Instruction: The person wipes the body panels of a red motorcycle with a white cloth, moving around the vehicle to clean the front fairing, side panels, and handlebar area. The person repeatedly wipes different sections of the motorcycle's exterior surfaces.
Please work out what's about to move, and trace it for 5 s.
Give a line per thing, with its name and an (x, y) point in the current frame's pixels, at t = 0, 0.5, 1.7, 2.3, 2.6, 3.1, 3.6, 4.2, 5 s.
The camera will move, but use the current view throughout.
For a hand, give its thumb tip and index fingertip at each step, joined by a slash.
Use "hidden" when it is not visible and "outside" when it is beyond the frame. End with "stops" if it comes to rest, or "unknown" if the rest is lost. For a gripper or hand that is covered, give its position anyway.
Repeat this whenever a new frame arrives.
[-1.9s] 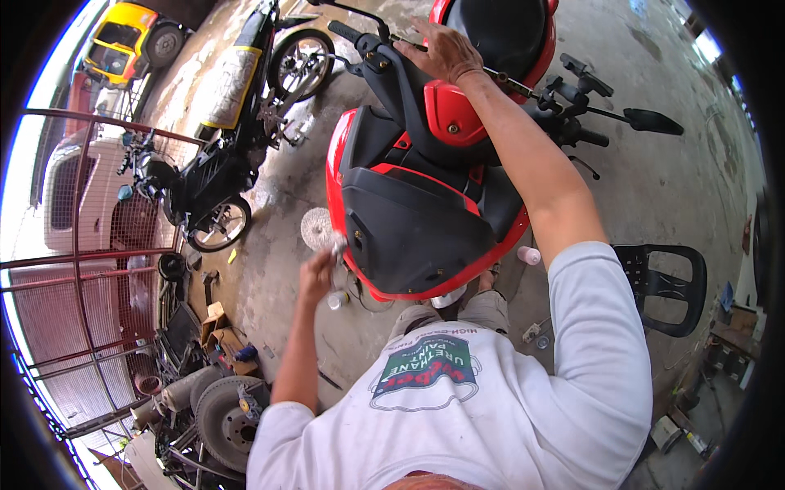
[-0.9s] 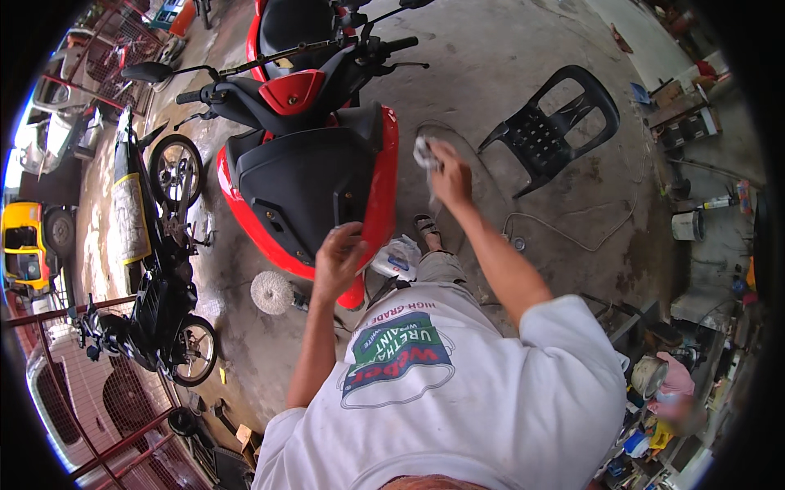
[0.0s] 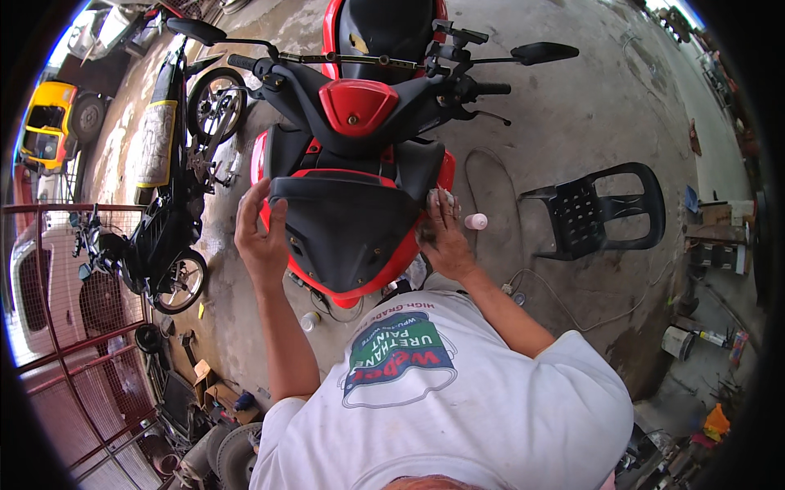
white cloth: (444, 206) (446, 186) (449, 179) (437, 186) (472, 163) (433, 402) (450, 410) (461, 369) (456, 399)
left hand: (280, 201)/(266, 183) (306, 161)/(297, 152) (318, 132)/(304, 134) (298, 143)/(287, 147) (285, 121)/(279, 128) (243, 172)/(255, 155) (322, 356)/(323, 351) (340, 344)/(339, 340) (341, 363)/(339, 358)
right hand: (428, 232)/(430, 199) (440, 201)/(437, 188) (436, 185)/(439, 180) (426, 196)/(427, 189) (467, 160)/(470, 166) (443, 392)/(438, 389) (457, 406)/(452, 402) (473, 364)/(462, 358) (465, 395)/(458, 392)

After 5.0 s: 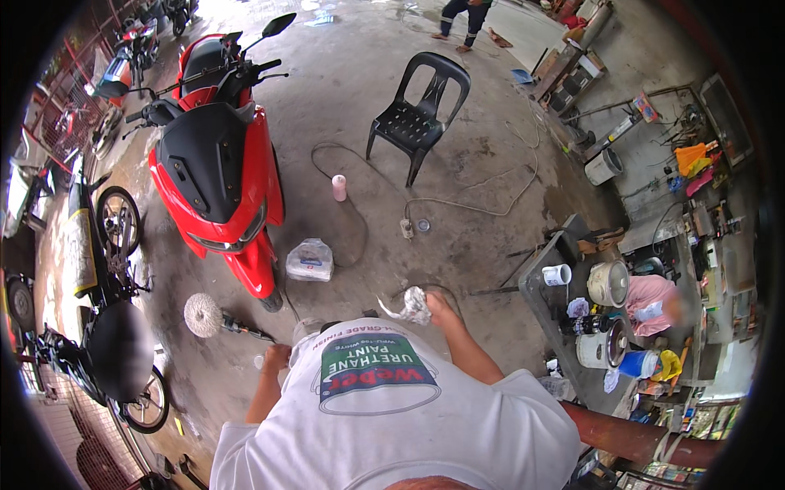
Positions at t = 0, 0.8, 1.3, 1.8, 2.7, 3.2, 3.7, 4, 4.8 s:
white cloth: (415, 305) (399, 319) (237, 275) (239, 268) (172, 222) (162, 155) (170, 150) (166, 160) (165, 187)
left hand: (293, 354)/(290, 353) (267, 372)/(267, 373) (185, 278)/(210, 258) (221, 271)/(219, 260) (171, 218)/(181, 207) (163, 165)/(163, 154) (172, 152)/(172, 152) (169, 161)/(171, 162) (170, 182)/(168, 176)
right hand: (418, 293)/(411, 298) (395, 307)/(388, 309) (242, 252)/(228, 259) (236, 258)/(229, 264) (174, 212)/(178, 203) (188, 148)/(201, 104) (193, 159)/(204, 108) (190, 153)/(205, 114) (189, 129)/(214, 107)

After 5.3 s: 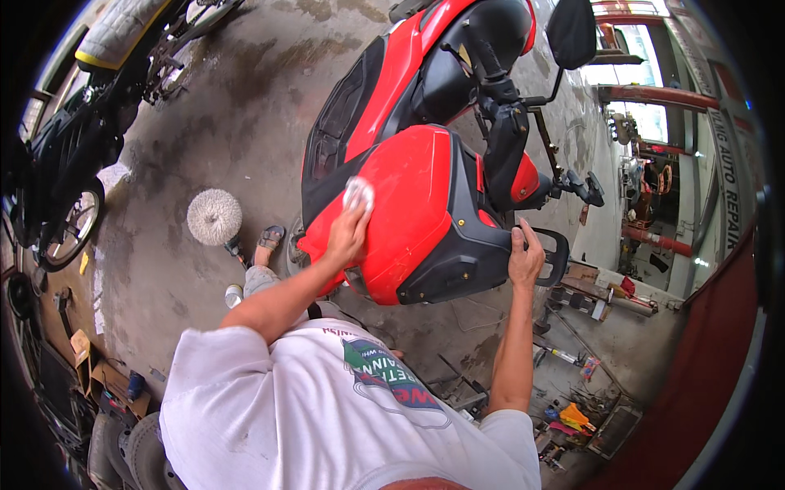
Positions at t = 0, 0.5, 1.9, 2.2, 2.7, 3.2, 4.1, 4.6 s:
white cloth: (358, 195) (441, 120) (349, 189) (354, 198) (367, 255) (358, 249) (358, 238) (312, 290)
left hand: (370, 206)/(373, 190) (430, 117)/(434, 113) (374, 207)/(363, 184) (380, 212)/(367, 181) (382, 262)/(383, 245) (364, 262)/(372, 244) (364, 256)/(369, 240) (314, 287)/(309, 281)
right hand: (512, 227)/(522, 220) (509, 222)/(519, 215) (531, 221)/(530, 211) (531, 206)/(527, 199) (520, 199)/(520, 195) (505, 193)/(512, 191) (521, 193)/(523, 184) (567, 207)/(569, 193)

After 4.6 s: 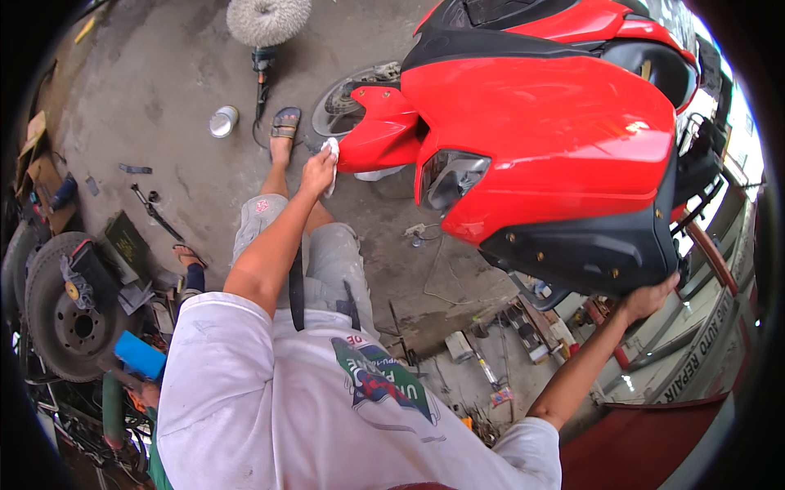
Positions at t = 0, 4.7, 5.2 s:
white cloth: (330, 157) (373, 122) (361, 127)
left hand: (336, 154)/(332, 144) (361, 134)/(378, 127) (355, 134)/(373, 127)

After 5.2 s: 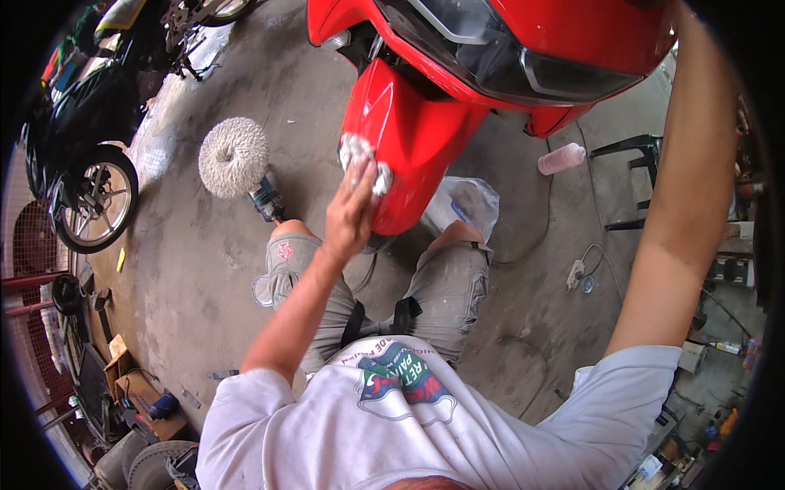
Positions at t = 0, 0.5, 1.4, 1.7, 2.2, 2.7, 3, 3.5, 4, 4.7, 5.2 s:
white cloth: (364, 164) (390, 54) (362, 7) (378, 11) outside outside outside outside outside outside outside
left hand: (370, 182)/(374, 150) (412, 93)/(409, 72) (396, 21)/outside (427, 45)/outside outside (431, 33)/outside outside (468, 42)/(490, 5) outside outside (339, 7)/outside

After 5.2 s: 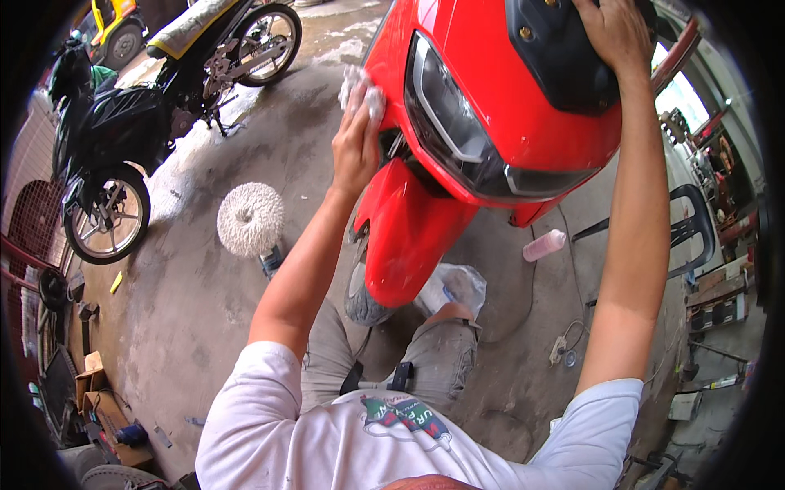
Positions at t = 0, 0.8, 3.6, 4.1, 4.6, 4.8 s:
white cloth: (362, 96) (392, 97) (441, 205) (412, 217) (400, 262) (386, 306)
left hand: (378, 112)/(378, 92) (416, 113)/(406, 81) (434, 233)/(456, 218) (409, 242)/(430, 223) (382, 277)/(391, 263) (367, 288)/(380, 269)

